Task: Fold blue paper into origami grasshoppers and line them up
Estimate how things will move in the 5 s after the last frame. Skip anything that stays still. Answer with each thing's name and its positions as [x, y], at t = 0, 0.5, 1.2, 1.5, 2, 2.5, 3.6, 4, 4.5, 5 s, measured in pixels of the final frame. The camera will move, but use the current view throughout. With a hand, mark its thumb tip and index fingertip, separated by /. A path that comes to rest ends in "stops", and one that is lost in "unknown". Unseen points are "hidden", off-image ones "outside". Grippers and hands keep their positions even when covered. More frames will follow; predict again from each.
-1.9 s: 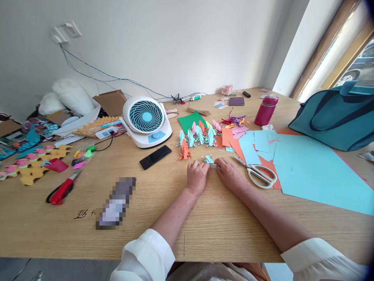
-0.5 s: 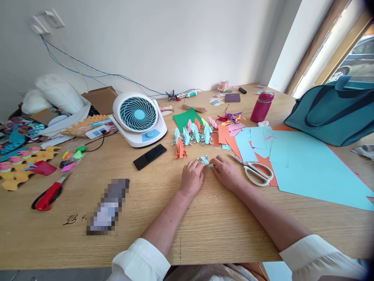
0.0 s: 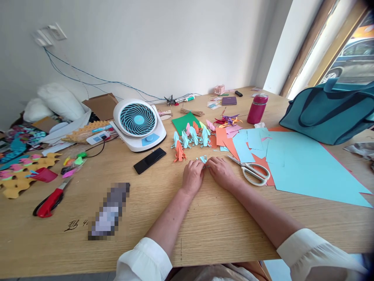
light blue paper sheet: [310, 167] [310, 167] [310, 167] [310, 167] [310, 167] [310, 167] [312, 170] [310, 161] [340, 154] [332, 152]
left hand: [201, 169]/[206, 168] [203, 170]/[206, 170] [203, 176]/[210, 172] [204, 180]/[211, 170] [202, 179]/[208, 169] [222, 198]/[224, 199] [219, 193]/[222, 195] [215, 192]/[222, 194] [214, 192]/[222, 194] [216, 192]/[224, 192]
right hand: [210, 166]/[207, 168] [212, 166]/[206, 167] [211, 169]/[204, 164] [214, 174]/[200, 163] [216, 176]/[202, 164] [229, 162]/[222, 156] [298, 197]/[288, 180] [327, 187]/[313, 177] [372, 171]/outside unknown

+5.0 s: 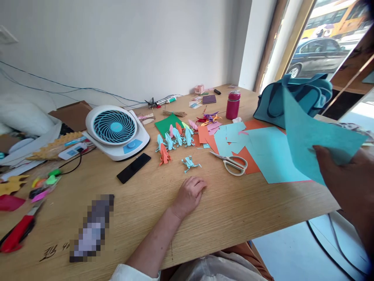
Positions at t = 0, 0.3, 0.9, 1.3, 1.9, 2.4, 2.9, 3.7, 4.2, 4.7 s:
light blue origami grasshopper: [189, 163] [191, 163] [186, 158] [178, 160] stops
light blue paper sheet: [289, 138] [280, 138] [242, 142] [214, 145] [198, 187] [208, 192] [204, 202] [205, 218] [195, 210] [193, 190]
left hand: [201, 189]/[208, 187] [196, 170]/[198, 163] [192, 164]/[194, 166] [195, 165]/[197, 160] [190, 169]/[192, 168] [190, 179]/[190, 174] [188, 189]/[189, 181] [182, 191]/[175, 174] [174, 175]/[178, 169] [182, 182]/[183, 180]

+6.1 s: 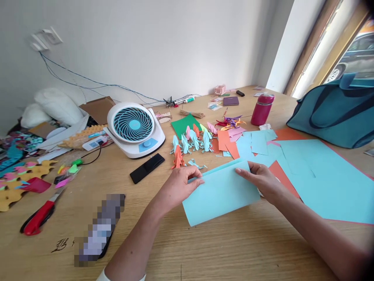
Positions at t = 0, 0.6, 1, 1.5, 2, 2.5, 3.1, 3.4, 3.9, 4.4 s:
light blue paper sheet: [221, 193] [226, 195] [224, 197] [225, 199] [225, 201] [228, 199] [228, 202] [230, 198] [233, 203] [225, 202]
left hand: [203, 181]/[202, 184] [205, 181]/[207, 177] [208, 181]/[208, 187] [208, 183]/[208, 190] [209, 185]/[208, 191] [210, 187]/[210, 191] [211, 189]/[212, 194] [213, 190]/[214, 194] [211, 189]/[212, 195] [205, 186]/[204, 195]
right hand: [234, 170]/[234, 174] [239, 170]/[242, 178] [238, 173]/[246, 183] [240, 173]/[251, 185] [243, 176]/[251, 187] [246, 176]/[256, 187] unknown

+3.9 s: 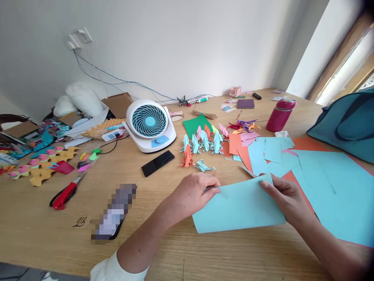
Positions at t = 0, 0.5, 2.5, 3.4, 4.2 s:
light blue paper sheet: [240, 206] [231, 204] [234, 206] [234, 205] [233, 208]
right hand: [258, 182]/[261, 193] [250, 184]/[263, 196] [249, 185]/[260, 195] [250, 186]/[260, 193] [251, 181]/[262, 193]

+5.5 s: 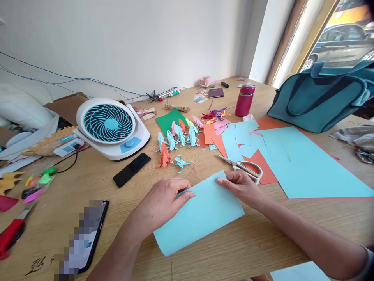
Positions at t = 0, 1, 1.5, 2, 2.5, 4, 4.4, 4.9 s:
light blue paper sheet: [201, 212] [197, 212] [198, 213] [198, 213] [198, 212] [213, 222] [219, 232] [217, 213]
left hand: [194, 192]/[186, 202] [194, 196]/[185, 203] [193, 195]/[187, 202] [194, 194]/[186, 201] [193, 194]/[185, 200] [202, 197]/[197, 200] [206, 202]/[202, 204] [190, 184]/[184, 187]
right hand: [216, 184]/[223, 193] [215, 187]/[213, 190] [215, 186]/[218, 192] [214, 186]/[222, 193] [215, 184]/[216, 192] [215, 189]/[216, 191] [214, 194]/[217, 200] [219, 183]/[221, 187]

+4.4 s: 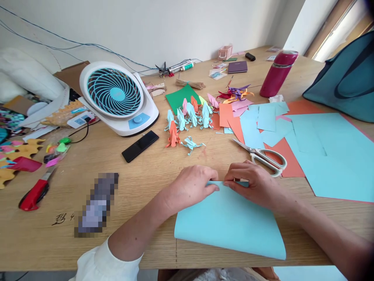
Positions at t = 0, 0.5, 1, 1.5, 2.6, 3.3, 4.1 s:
light blue paper sheet: [228, 219] [228, 201] [229, 201] [229, 200] [231, 199] [232, 205] [233, 207]
left hand: [216, 188]/[212, 189] [201, 168]/[193, 169] [202, 168]/[192, 170] [202, 168]/[193, 170] [201, 170]/[195, 171] [196, 183]/[197, 183] [210, 188]/[223, 188]
right hand: [226, 181]/[228, 187] [234, 169]/[235, 175] [234, 169]/[234, 175] [234, 169]/[234, 174] [232, 169]/[234, 175] [224, 175]/[228, 178] [224, 174]/[227, 170]

